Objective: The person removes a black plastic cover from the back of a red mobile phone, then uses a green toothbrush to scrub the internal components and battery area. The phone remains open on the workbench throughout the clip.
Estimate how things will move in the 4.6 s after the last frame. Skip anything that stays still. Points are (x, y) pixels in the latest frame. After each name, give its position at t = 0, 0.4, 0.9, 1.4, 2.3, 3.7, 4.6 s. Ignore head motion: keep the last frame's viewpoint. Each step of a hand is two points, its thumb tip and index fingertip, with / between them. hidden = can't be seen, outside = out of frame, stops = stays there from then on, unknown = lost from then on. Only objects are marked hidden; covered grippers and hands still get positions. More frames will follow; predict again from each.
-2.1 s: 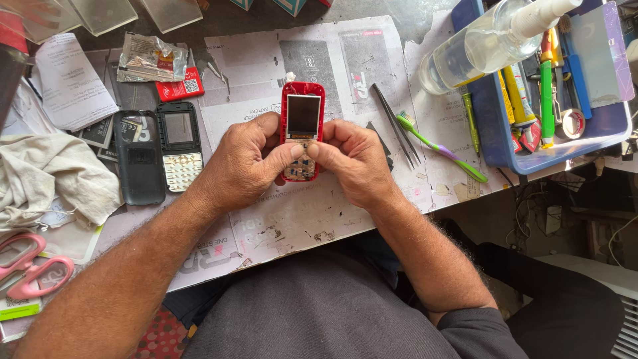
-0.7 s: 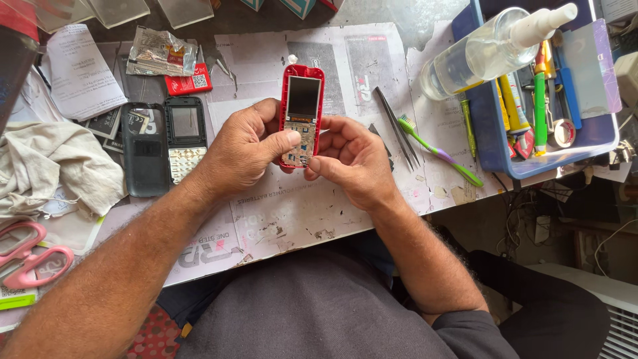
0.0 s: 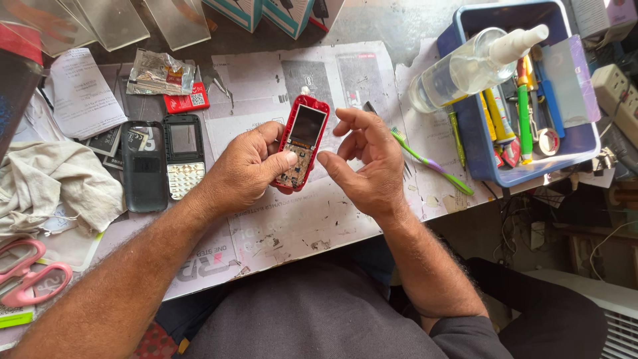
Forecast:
red mobile phone: (301, 144) (305, 145) (304, 145) (304, 142) (311, 153) (315, 156) (319, 153)
left hand: (292, 156)/(303, 147) (288, 167)/(305, 148) (281, 168)/(304, 145) (276, 168)/(305, 141) (308, 160)/(321, 146) (317, 168)/(322, 159) (315, 164)/(321, 154)
right hand: (321, 158)/(337, 113) (316, 158)/(325, 111) (319, 152)/(330, 140) (315, 179)/(311, 174) (326, 157)/(333, 121) (331, 125)/(329, 114) (351, 162)/(356, 152)

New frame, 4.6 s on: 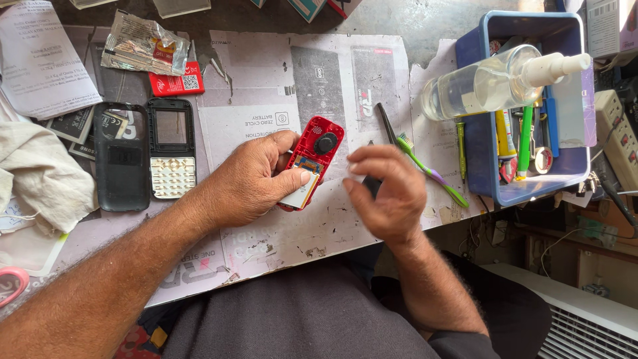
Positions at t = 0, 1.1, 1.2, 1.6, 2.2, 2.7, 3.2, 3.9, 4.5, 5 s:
right hand: (346, 178)/(353, 171) (329, 158)/(334, 139) (328, 157)/(335, 140) (329, 162)/(338, 151) (335, 156)/(339, 146) (336, 152)/(340, 144) (332, 151)/(332, 139) (329, 146)/(323, 116) (322, 134)/(309, 125) (316, 146)/(305, 125)

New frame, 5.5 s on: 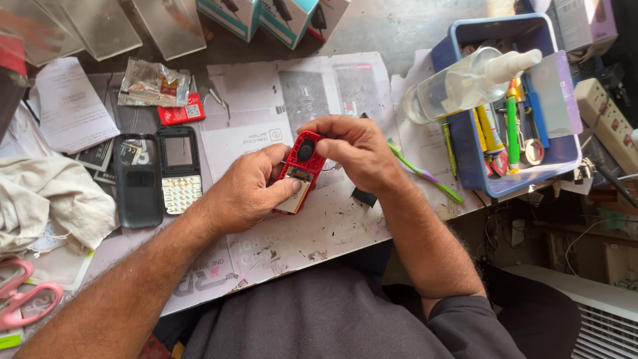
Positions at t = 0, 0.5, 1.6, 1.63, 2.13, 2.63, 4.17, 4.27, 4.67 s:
red mobile phone: (300, 172) (296, 178) (290, 186) (290, 186) (291, 185) (288, 183) (277, 182) (286, 187) (288, 186)
left hand: (297, 186)/(302, 177) (298, 169)/(304, 173) (298, 163)/(306, 164) (298, 164)/(306, 164) (297, 161)/(302, 165) (291, 160)/(296, 165) (285, 164)/(289, 165) (286, 164)/(292, 166) (293, 165)/(298, 168)
right hand: (319, 146)/(303, 133) (306, 153)/(298, 138) (316, 176)/(321, 166) (316, 175)/(321, 166) (333, 175)/(332, 151) (461, 194)/(479, 170) unknown

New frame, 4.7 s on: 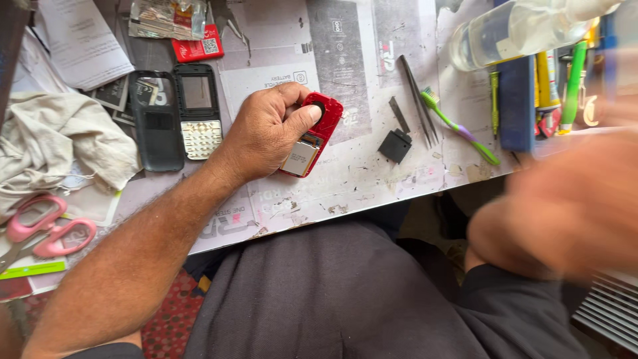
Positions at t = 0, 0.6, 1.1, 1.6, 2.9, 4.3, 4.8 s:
right hand: (443, 101)/(467, 81) (348, 117)/(347, 101) (344, 112)/(344, 99) (341, 112)/(339, 98) (336, 119)/(332, 99) (338, 109)/(337, 107) (335, 106)/(331, 102)

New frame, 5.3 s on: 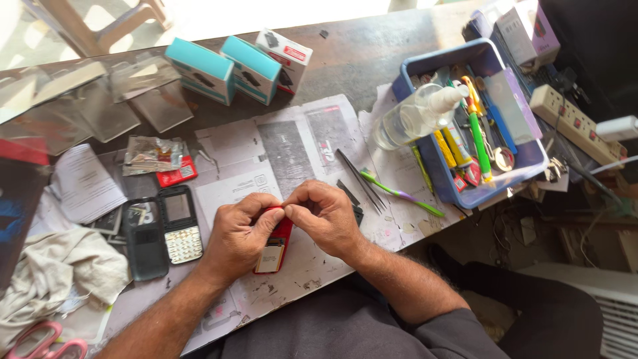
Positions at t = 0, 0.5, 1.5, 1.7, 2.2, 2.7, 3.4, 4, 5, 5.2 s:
red mobile phone: (273, 238) (270, 240) (275, 227) (277, 225) (277, 229) (276, 224) (281, 216) (284, 212) (262, 202) (264, 205)
black plastic cover: (357, 213) (357, 213) (357, 213) (357, 213) (357, 213) hidden hidden hidden (341, 219) (342, 219)
left hand: (280, 214)/(284, 212) (279, 210)/(283, 209) (274, 201)/(277, 196) (271, 198)/(277, 194) (274, 198)/(278, 194) (277, 206)/(281, 197) (269, 199)/(287, 195) (273, 214)/(285, 197) (259, 205)/(262, 186) (259, 203)/(265, 189)
right hand: (288, 209)/(288, 208) (289, 205)/(288, 205) (290, 208)/(287, 196) (290, 204)/(288, 195) (284, 206)/(286, 195) (287, 209)/(290, 199) (295, 193)/(297, 186) (306, 185)/(306, 177) (344, 235)/(353, 206) (344, 233)/(352, 207)

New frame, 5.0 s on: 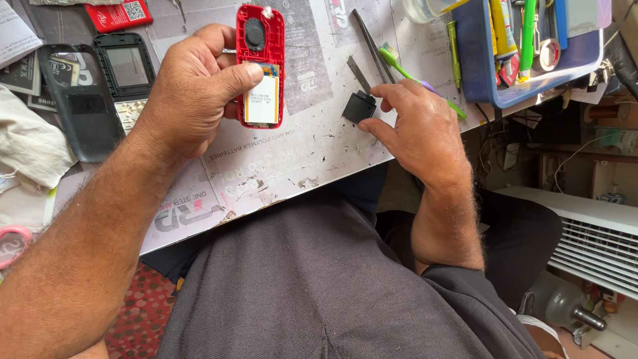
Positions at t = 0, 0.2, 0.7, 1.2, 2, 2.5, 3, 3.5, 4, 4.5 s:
red mobile phone: (260, 67) (263, 72) (275, 78) (270, 80) (275, 89) (278, 64) (278, 72) (264, 102) (264, 95) (271, 93)
black plastic cover: (359, 108) (360, 108) (347, 100) (312, 89) (322, 86) (308, 95) (306, 103) (305, 68) (300, 64) (294, 74)
left hand: (256, 69)/(261, 45) (257, 67)/(265, 51) (263, 67)/(278, 54) (276, 79)/(275, 57) (273, 81)/(264, 81) (298, 104)/(294, 95) (291, 99)/(294, 114) (270, 80)/(250, 58) (271, 122)/(244, 81) (280, 117)/(255, 76)
right hand: (361, 128)/(376, 92) (360, 126)/(375, 94) (356, 102)/(368, 96) (322, 91)/(335, 96) (329, 88)/(345, 93) (316, 98)/(325, 102) (313, 96)/(328, 103) (316, 77)/(323, 56) (315, 69)/(314, 50) (315, 74)/(314, 60)

